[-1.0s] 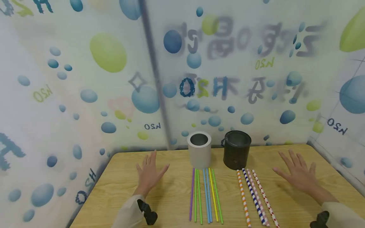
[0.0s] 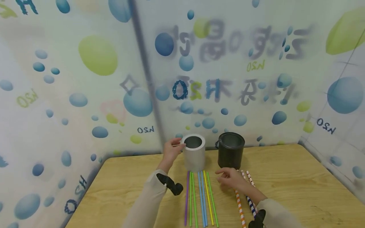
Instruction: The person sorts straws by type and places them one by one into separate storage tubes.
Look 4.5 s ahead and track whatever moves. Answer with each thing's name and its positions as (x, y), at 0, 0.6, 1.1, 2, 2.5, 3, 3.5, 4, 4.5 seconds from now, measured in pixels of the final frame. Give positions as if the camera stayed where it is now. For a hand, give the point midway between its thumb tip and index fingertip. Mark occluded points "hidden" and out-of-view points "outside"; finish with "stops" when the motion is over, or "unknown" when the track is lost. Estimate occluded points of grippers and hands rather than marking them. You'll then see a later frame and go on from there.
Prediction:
green plastic straw: (212, 199) (212, 199) (213, 198) (214, 198) (217, 185) (213, 164) (203, 139) (197, 120) (194, 122)
right hand: (214, 176) (205, 181) (206, 182) (207, 181) (211, 168) (206, 145) (198, 125) (193, 109) (190, 112)

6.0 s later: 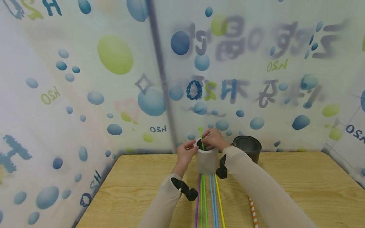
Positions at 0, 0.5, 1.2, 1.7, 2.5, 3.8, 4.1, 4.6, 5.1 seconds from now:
right hand: (199, 140) (198, 141) (199, 139) (201, 138) (209, 154) (215, 176) stops

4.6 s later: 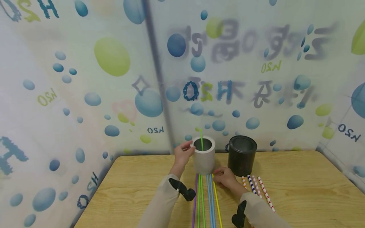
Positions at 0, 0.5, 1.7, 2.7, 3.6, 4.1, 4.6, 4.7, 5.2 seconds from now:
yellow plastic straw: (217, 201) (217, 201) (220, 201) (220, 186) (215, 153) (211, 136) (205, 123) (205, 124) (208, 130)
right hand: (211, 177) (211, 178) (212, 177) (214, 159) (211, 128) (207, 113) (204, 101) (204, 102) (205, 114)

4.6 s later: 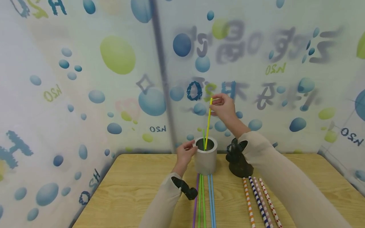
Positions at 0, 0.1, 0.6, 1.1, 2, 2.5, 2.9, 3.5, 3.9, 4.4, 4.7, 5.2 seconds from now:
yellow plastic straw: (209, 123) (209, 124) (211, 130) (209, 137) (207, 140) stops
right hand: (208, 101) (208, 102) (209, 114) (205, 126) (203, 132) (203, 131) (204, 130) (201, 132) (201, 141) (204, 156) (208, 162) (210, 174)

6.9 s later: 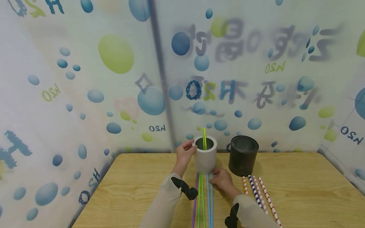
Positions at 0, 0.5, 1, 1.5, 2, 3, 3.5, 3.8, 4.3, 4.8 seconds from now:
blue plastic straw: (212, 201) (214, 201) (216, 200) (218, 196) (220, 181) (219, 130) (216, 125) (215, 130) (210, 137) (209, 139)
right hand: (209, 179) (210, 179) (210, 177) (211, 170) (216, 154) (219, 107) (216, 104) (213, 114) (207, 129) (206, 131)

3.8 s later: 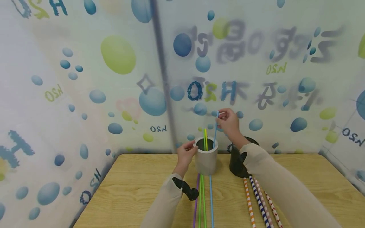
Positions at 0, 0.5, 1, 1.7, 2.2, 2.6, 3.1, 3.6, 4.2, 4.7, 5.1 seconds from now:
blue plastic straw: (216, 130) (211, 137) (210, 140) (208, 140) stops
right hand: (214, 115) (208, 129) (207, 132) (207, 131) (207, 133) (209, 137) (212, 150) (212, 161) (210, 174) (208, 177) (207, 179)

